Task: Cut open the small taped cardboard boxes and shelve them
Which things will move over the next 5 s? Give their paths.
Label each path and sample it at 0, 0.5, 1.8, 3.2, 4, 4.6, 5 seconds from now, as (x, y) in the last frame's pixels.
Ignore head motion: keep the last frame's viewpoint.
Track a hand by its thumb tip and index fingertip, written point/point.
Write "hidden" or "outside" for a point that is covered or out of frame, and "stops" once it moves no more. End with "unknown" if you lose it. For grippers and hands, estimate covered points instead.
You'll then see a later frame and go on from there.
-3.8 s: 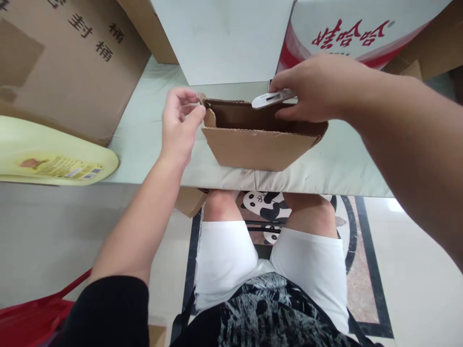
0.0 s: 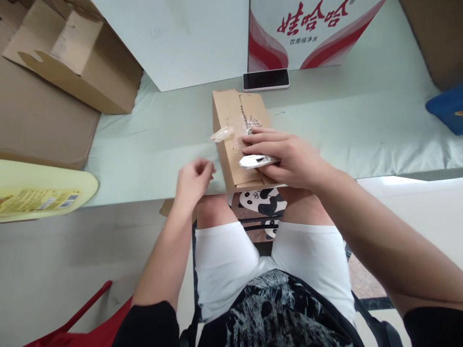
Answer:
small brown taped cardboard box: (245, 140) (237, 147) (229, 145) (231, 147) (237, 148) (240, 147) (245, 148)
white utility knife: (259, 161) (334, 135) (252, 156) (269, 174) (308, 219) (291, 142) (309, 136)
left hand: (213, 163)/(213, 169) (227, 157)/(232, 141) (229, 157)/(234, 142) (225, 155)/(234, 142) (224, 154)/(232, 141) (229, 156)/(232, 140) (241, 158)/(239, 141)
right hand: (263, 164)/(237, 159) (294, 128)/(280, 142) (236, 151)/(237, 146) (247, 166)/(243, 168) (266, 181)/(268, 189) (292, 156)/(288, 143) (268, 183)/(269, 164)

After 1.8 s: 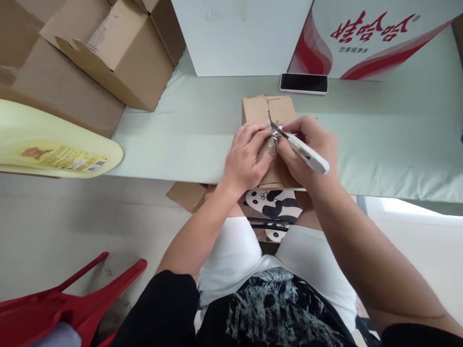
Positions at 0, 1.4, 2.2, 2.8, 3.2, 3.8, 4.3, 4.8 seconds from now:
small brown taped cardboard box: (269, 138) (270, 140) (276, 142) (280, 141) (288, 143) (309, 135) (305, 135) (305, 134)
white utility knife: (302, 150) (323, 170) (376, 215) (323, 147) (346, 137) stops
left hand: (267, 149)/(274, 136) (263, 146)/(273, 136) (262, 146)/(271, 135) (270, 147)/(272, 134) (281, 152)/(280, 136) (264, 141)/(252, 107) (250, 146)/(234, 142) (270, 204)/(276, 193)
right hand: (281, 144)/(283, 139) (290, 160)/(287, 161) (320, 176)/(323, 183) (320, 161)/(318, 148) (305, 181)/(309, 162) (358, 149)/(340, 146) stops

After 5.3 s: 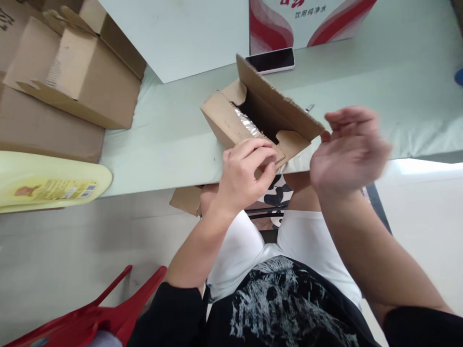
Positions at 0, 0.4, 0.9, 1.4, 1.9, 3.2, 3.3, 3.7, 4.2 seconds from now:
left hand: (269, 160)/(275, 161) (301, 174)/(294, 172) (290, 168)/(287, 176) (289, 167)/(285, 173) (280, 164)/(284, 171) stops

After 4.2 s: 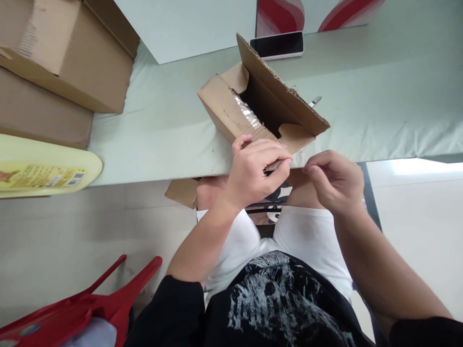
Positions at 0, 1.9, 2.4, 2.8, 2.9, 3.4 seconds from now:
small brown taped cardboard box: (259, 104) (306, 158) (310, 156) (298, 193) (298, 197) (287, 188)
left hand: (287, 160)/(289, 170) (244, 200)/(262, 166) (219, 214)/(230, 159) (234, 185)/(240, 162) (225, 197)/(236, 161) (213, 195)/(216, 150)
right hand: (304, 167)/(305, 172) (307, 168)/(335, 136) (347, 170)/(363, 147) (336, 191)/(350, 165) (332, 188)/(355, 159) (329, 189)/(360, 159)

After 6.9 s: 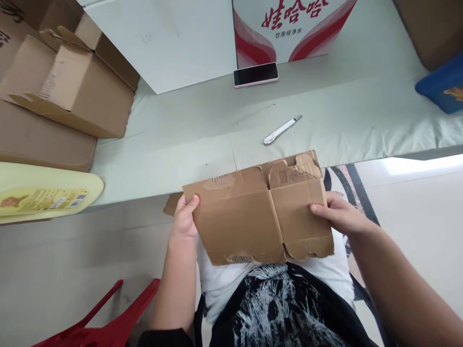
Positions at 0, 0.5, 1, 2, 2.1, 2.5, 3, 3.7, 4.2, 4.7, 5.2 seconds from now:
small brown taped cardboard box: (260, 212) (302, 131) (363, 14) stops
white utility knife: (282, 130) (282, 130) (282, 130) (282, 130) (282, 130) (282, 130) (282, 130) (282, 130) (282, 130) (282, 130) (296, 126)
small brown taped cardboard box: (76, 92) (76, 92) (76, 92) (66, 130) (63, 127) (194, 119) (243, 110) (229, 114) (239, 132) (203, 114) (232, 140)
left hand: (200, 195)/(201, 190) (203, 169)/(205, 175) (216, 170)/(215, 174) (103, 126)/(63, 126) (108, 128)/(69, 129) (190, 143)/(183, 128) (220, 144)/(218, 145) (216, 143)/(204, 111) (226, 159)/(217, 119) (184, 149)/(181, 134) (225, 171)/(225, 186)

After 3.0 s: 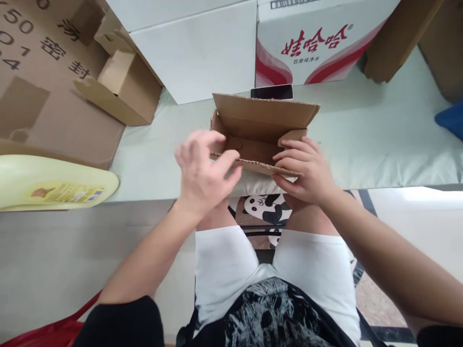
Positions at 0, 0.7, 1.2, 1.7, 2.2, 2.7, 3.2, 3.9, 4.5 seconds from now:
white utility knife: (292, 148) (292, 148) (292, 148) (292, 148) (306, 146) (325, 143) (348, 140) (296, 158) (275, 169)
small brown taped cardboard box: (260, 135) (245, 134) (252, 150) (222, 133) (246, 161) (246, 164) (246, 165) (244, 162) (238, 162)
left hand: (233, 160)/(231, 160) (229, 156)/(222, 127) (237, 172)/(233, 134) (199, 160)/(197, 144) (234, 183)/(232, 197) (237, 163)/(244, 154) (226, 168)/(237, 154) (234, 168)/(243, 158) (235, 168)/(243, 160)
right hand: (271, 175)/(276, 173) (270, 138)/(279, 100) (286, 144)/(273, 134) (264, 164)/(261, 126) (264, 172)/(254, 172) (273, 162)/(267, 154) (311, 142)/(322, 144) (262, 152)/(263, 146) (255, 166)/(254, 163)

